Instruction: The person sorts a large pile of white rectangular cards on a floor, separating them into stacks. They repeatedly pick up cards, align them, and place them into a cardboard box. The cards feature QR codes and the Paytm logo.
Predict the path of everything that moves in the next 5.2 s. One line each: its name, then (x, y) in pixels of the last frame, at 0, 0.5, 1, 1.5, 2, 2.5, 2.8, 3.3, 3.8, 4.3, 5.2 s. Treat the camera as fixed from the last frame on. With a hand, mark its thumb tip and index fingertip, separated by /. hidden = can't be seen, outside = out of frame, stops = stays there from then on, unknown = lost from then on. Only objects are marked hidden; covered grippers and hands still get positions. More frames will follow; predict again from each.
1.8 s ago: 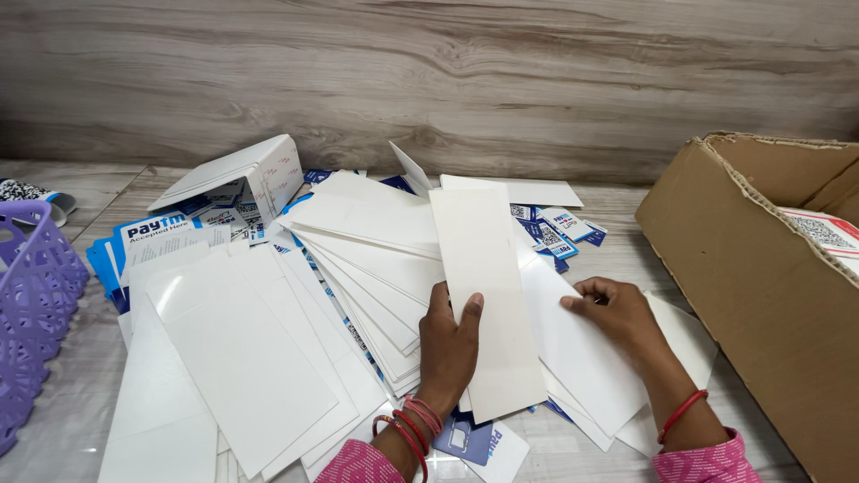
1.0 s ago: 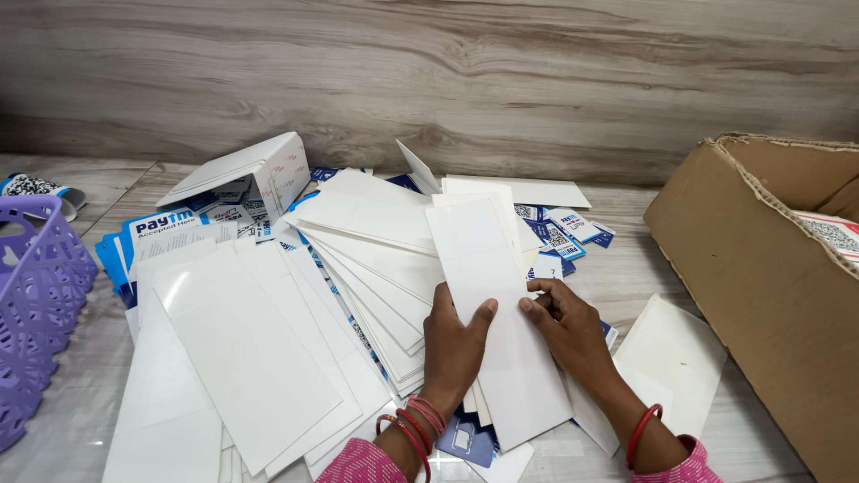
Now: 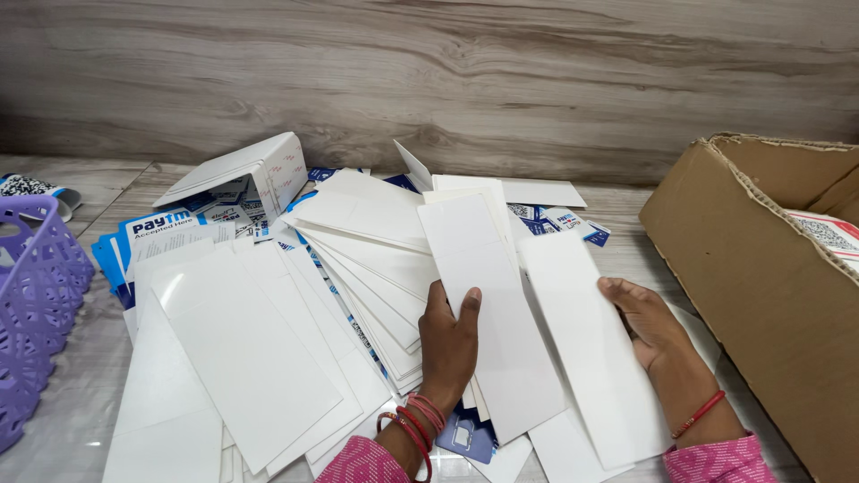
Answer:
first stack of white cards: (491, 311) (519, 337) (500, 322) (503, 328) (500, 328) (509, 343) (604, 256) (593, 242) (562, 226) (556, 237) (491, 269)
white rectangular card: (595, 349) (523, 347) hidden hidden hidden hidden hidden hidden hidden hidden hidden
white rectangular card: (566, 447) (568, 447) (570, 446) (573, 337) (670, 317) (513, 364) hidden hidden hidden hidden hidden
left hand: (475, 289)/(466, 289) (515, 316)/(494, 301) (476, 290)/(470, 290) (484, 291)/(476, 292) (478, 290)/(473, 293) (497, 299)/(487, 298) (529, 324)/(516, 301) (525, 329)/(514, 305) (516, 322)/(502, 314) (521, 321)/(497, 314) (473, 280)/(483, 289)
right hand: (602, 280)/(593, 287) (553, 285)/(546, 291) (521, 325)/(525, 299) (586, 278)/(577, 276) (657, 274)/(640, 272) (526, 292)/(514, 294) (637, 262)/(626, 256) (576, 287)/(545, 286) (541, 300)/(537, 282) (544, 303)/(532, 282) (533, 334)/(495, 303)

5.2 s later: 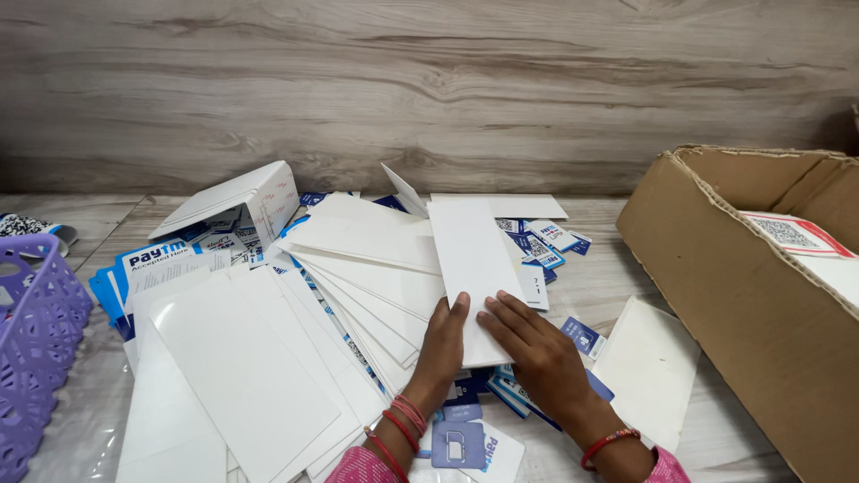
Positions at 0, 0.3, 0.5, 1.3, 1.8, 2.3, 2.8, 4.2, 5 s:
first stack of white cards: (475, 282) (520, 271) outside outside outside outside hidden hidden hidden
left hand: (461, 293)/(473, 300) (481, 304)/(496, 311) (533, 319)/(532, 325) outside outside outside (462, 304)/(456, 288) (451, 282)/(424, 258) (391, 259)/(380, 253)
right hand: (522, 341)/(484, 313) (561, 325)/(542, 287) (801, 311)/(827, 258) outside outside outside (557, 382)/(554, 347) (461, 325)/(469, 295) (442, 348)/(466, 284)

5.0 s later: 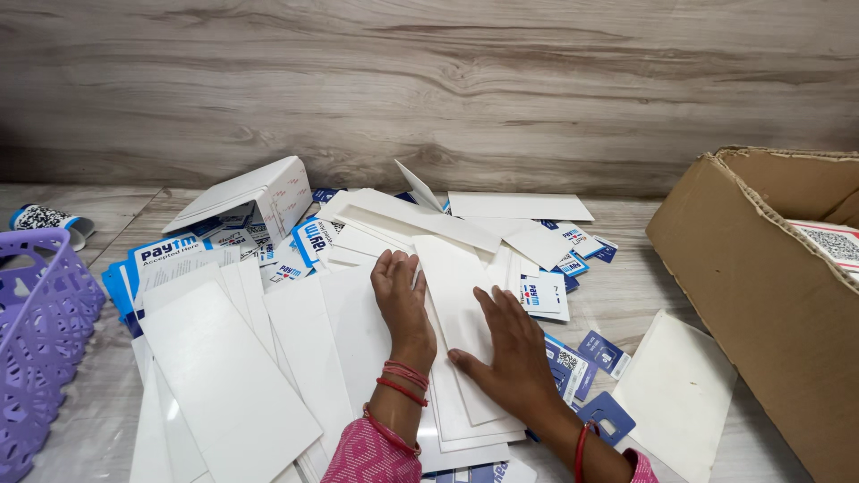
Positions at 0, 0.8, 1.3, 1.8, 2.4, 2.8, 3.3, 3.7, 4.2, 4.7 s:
second stack of white cards: (459, 322) (417, 278) (406, 281) stops
white rectangular card: hidden (472, 395) (472, 395) (472, 395) (472, 395) (471, 395) (497, 353) (515, 326) (509, 295) (541, 259)
left hand: (402, 259)/(391, 252) (390, 276)/(393, 265) (382, 272)/(387, 270) (392, 272)/(399, 276) (393, 274)/(399, 279) (382, 273)/(391, 268) stops
right hand: (452, 355)/(480, 288) (504, 306)/(504, 294) (467, 353)/(498, 288) (504, 324)/(511, 300) (482, 331)/(488, 315) (461, 366)/(484, 312) (494, 346)/(528, 291) (520, 326)/(545, 313) (564, 289)/(565, 295) (617, 269)/(612, 274)

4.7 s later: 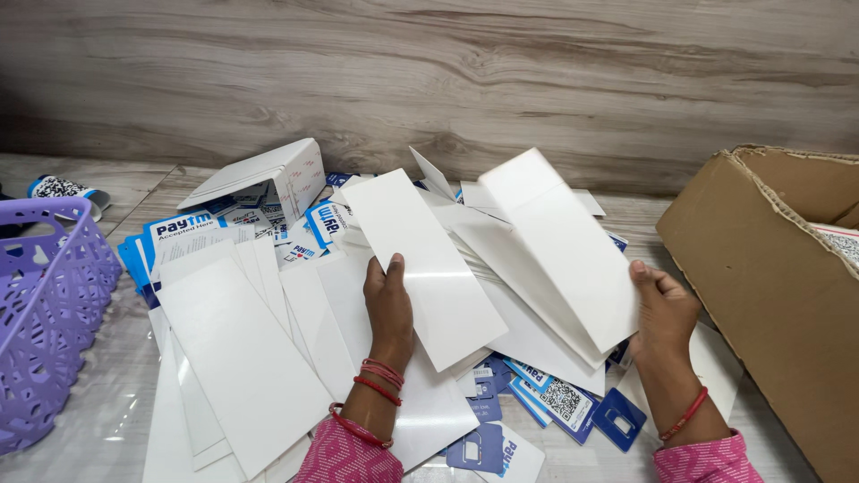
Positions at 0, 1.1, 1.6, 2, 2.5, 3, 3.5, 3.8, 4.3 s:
second stack of white cards: (424, 270) (434, 281) (478, 308) (457, 287) (436, 276) (483, 309) (498, 307) (511, 308) (514, 309)
white rectangular card: (523, 293) (560, 289) (482, 308) hidden hidden hidden hidden hidden hidden
white rectangular card: (544, 342) (544, 342) (552, 360) (559, 374) (566, 318) (493, 309) hidden hidden hidden
white rectangular card: (416, 392) (416, 392) (416, 392) (416, 392) (416, 392) (416, 392) (416, 392) (398, 360) (439, 369)
left hand: (398, 257)/(407, 259) (411, 258)/(410, 253) (474, 283)/(463, 269) (431, 259)/(432, 253) (398, 247)/(410, 248) (475, 281)/(466, 270) (440, 268)/(434, 272) (391, 284)/(344, 255) (381, 263)/(353, 252)
right hand: (631, 265)/(625, 270) (587, 288)/(586, 288) (514, 311)/(506, 313) (532, 328)/(538, 308) (607, 305)/(598, 309) (517, 315)/(515, 314) (516, 300)/(506, 297) (527, 295)/(517, 293) (533, 293)/(523, 294)

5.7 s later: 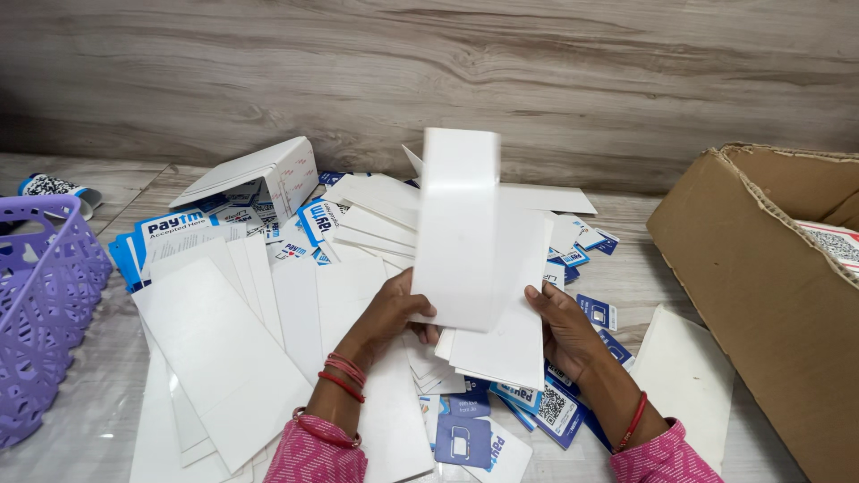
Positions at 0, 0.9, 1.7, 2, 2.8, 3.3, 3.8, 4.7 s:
second stack of white cards: (507, 302) (506, 290) (500, 327) (483, 340) (594, 209) (546, 239) (625, 311) (445, 236)
white rectangular card: (456, 231) (506, 274) hidden hidden hidden hidden hidden hidden
white rectangular card: (378, 376) (384, 369) (487, 363) (473, 367) hidden hidden hidden hidden
left hand: (430, 302)/(439, 280) (400, 292)/(359, 253) (434, 277)/(410, 246) (442, 281)/(427, 251) (506, 310)/(480, 258) (503, 296)/(489, 277) (530, 320)/(510, 302) (442, 268)/(454, 282)
right hand: (525, 288)/(517, 285) (528, 287)/(520, 280) (501, 316)/(490, 312) (495, 329)/(487, 322) (596, 265)/(583, 246) (497, 344)/(506, 299) (514, 326)/(511, 315) (461, 368)/(455, 294)

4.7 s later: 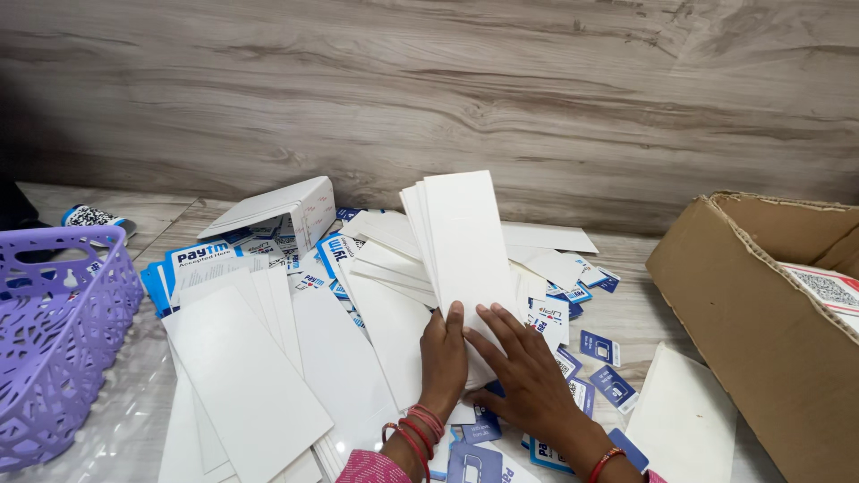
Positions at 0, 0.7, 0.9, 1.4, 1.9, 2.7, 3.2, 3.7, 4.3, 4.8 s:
second stack of white cards: (463, 275) (482, 298) (633, 295) outside outside outside hidden hidden hidden hidden
loose pile of white cards: (250, 385) (250, 385) (250, 385) (250, 385) (250, 385) (250, 385) (250, 385) (241, 381) (333, 364) (339, 373)
left hand: (455, 304)/(466, 317) (467, 305)/(479, 326) (503, 327)/(491, 332) outside outside outside (459, 322)/(442, 300) (262, 335)/(210, 319) (425, 320)/(395, 294) (434, 313)/(416, 297)
right hand: (472, 401)/(468, 329) (531, 347)/(505, 308) (648, 317)/(649, 271) outside outside outside (544, 430)/(538, 390) (323, 475)/(322, 401) (464, 350)/(460, 339) (427, 396)/(441, 348)

